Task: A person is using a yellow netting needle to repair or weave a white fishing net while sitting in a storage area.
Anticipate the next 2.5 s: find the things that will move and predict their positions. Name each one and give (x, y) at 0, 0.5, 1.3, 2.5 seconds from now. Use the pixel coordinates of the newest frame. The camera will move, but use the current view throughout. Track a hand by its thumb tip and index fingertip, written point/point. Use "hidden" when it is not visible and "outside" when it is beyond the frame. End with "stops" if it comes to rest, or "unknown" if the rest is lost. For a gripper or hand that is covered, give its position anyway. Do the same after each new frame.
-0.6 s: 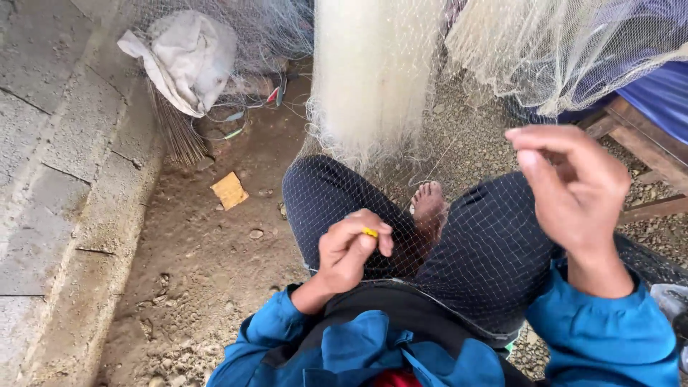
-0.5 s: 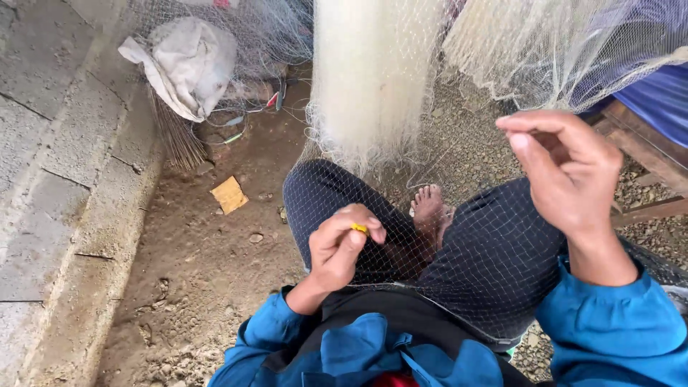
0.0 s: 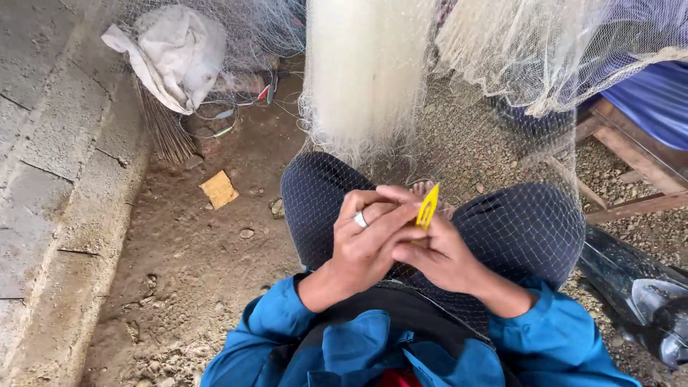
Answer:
yellow netting needle: (428, 207) (427, 200) (390, 217) (281, 203)
white mesh fishing net: (451, 199) (449, 208) (447, 210) (440, 213)
left hand: (408, 224)/(413, 202) (328, 286)/(327, 281) (313, 272)/(325, 274) (268, 201)/(283, 194)
right hand: (402, 246)/(390, 194) (412, 196)/(392, 184) (384, 211)/(372, 201) (470, 181)/(467, 165)

